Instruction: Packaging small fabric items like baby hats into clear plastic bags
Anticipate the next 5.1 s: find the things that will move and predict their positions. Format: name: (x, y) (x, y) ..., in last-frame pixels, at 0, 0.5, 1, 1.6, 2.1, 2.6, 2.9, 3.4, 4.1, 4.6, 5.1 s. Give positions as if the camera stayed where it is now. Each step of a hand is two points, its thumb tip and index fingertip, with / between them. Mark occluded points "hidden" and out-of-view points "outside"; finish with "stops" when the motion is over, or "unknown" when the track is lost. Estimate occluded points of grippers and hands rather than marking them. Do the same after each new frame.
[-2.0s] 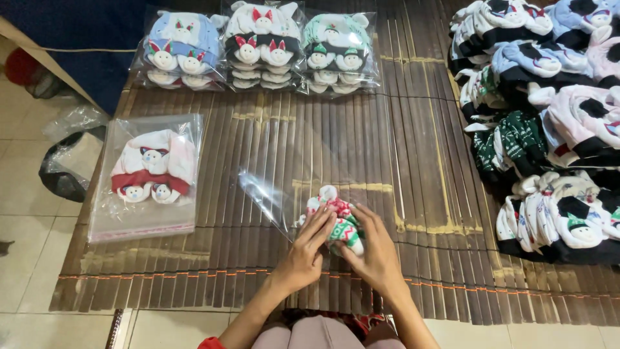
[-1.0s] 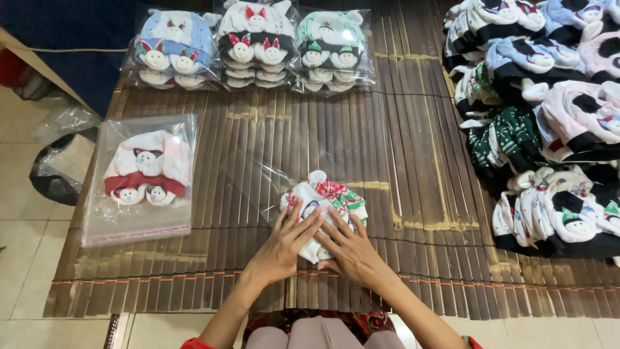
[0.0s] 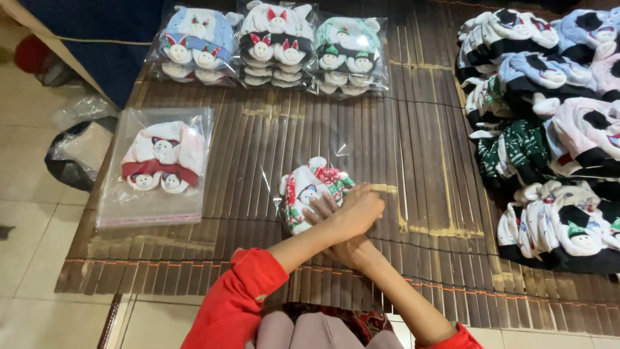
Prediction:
red, green and white baby hat and booties set: (316, 196) (314, 194) (314, 197) (305, 163) (301, 150) (314, 167) (317, 165) (320, 166) (319, 168) (317, 167) (316, 163)
clear plastic bag: (314, 197) (314, 199) (315, 194) (310, 177) (308, 172) (315, 188) stops
left hand: (381, 217)/(375, 209) (355, 282)/(346, 251) (373, 283)/(348, 245) (372, 284)/(356, 243) (366, 281)/(350, 249) (303, 231)/(298, 215) (298, 202)/(293, 182) (306, 210)/(299, 180) (303, 213)/(305, 185) (299, 214)/(291, 177) (286, 193)/(291, 183)
right hand: (311, 245)/(312, 229) (349, 224)/(332, 205) (321, 244)/(310, 217) (300, 203)/(298, 172) (309, 197)/(303, 165) (334, 255)/(333, 221) (311, 230)/(307, 199) (306, 218)/(303, 190) (308, 231)/(309, 188) (320, 237)/(320, 205) (297, 214)/(289, 192)

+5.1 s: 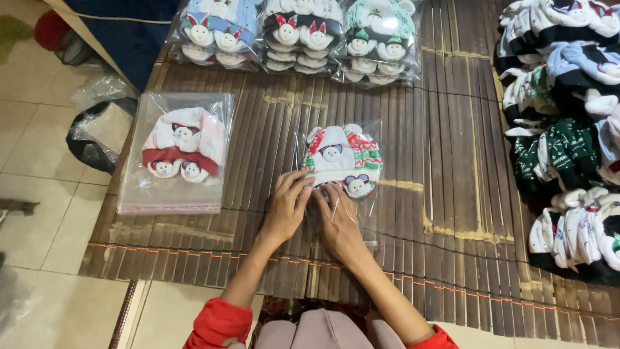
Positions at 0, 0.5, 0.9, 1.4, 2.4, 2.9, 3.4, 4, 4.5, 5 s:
red, green and white baby hat and booties set: (342, 160) (342, 162) (342, 162) (341, 164) (343, 165) (340, 165) (342, 170) (345, 170) (350, 173) (356, 169)
clear plastic bag: (339, 182) (339, 183) (340, 184) (340, 185) (342, 186) (339, 185) (342, 187) (345, 181) (349, 177) (357, 171)
left hand: (310, 189)/(315, 179) (308, 186)/(315, 178) (311, 188)/(319, 181) (314, 193)/(320, 185) (316, 212)/(316, 185) (299, 205)/(282, 181) (300, 211)/(283, 179) (305, 204)/(285, 165) (306, 198)/(285, 159) (310, 186)/(287, 146)
right hand: (320, 211)/(313, 189) (316, 205)/(315, 185) (319, 196)/(320, 191) (319, 195)/(318, 194) (323, 224)/(333, 195) (399, 219)/(399, 222) (385, 207)/(397, 195) (387, 207)/(400, 183) (397, 202)/(414, 176) (406, 187)/(419, 175)

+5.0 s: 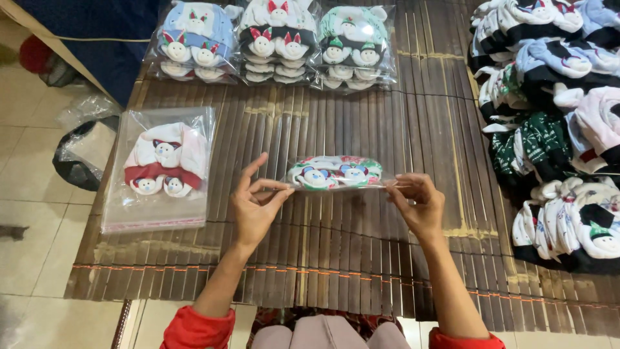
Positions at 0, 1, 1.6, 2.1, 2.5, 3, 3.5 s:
red, green and white baby hat and booties set: (335, 174) (328, 207) (324, 209) (321, 206) (322, 205) (307, 205) (203, 87)
clear plastic bag: (336, 175) (329, 208) (325, 210) (323, 209) (326, 208) (311, 207) (203, 88)
left hand: (292, 193)/(266, 155) (283, 226)/(248, 199) (292, 221)/(264, 196) (294, 226)/(259, 200) (299, 226)/(285, 216) (275, 239)/(262, 219) (177, 115)/(146, 100)
right hand: (386, 188)/(397, 176) (367, 218)/(380, 198) (353, 225)/(361, 196) (360, 216)/(379, 197) (354, 221)/(364, 211) (354, 222)/(356, 210) (240, 106)/(256, 89)

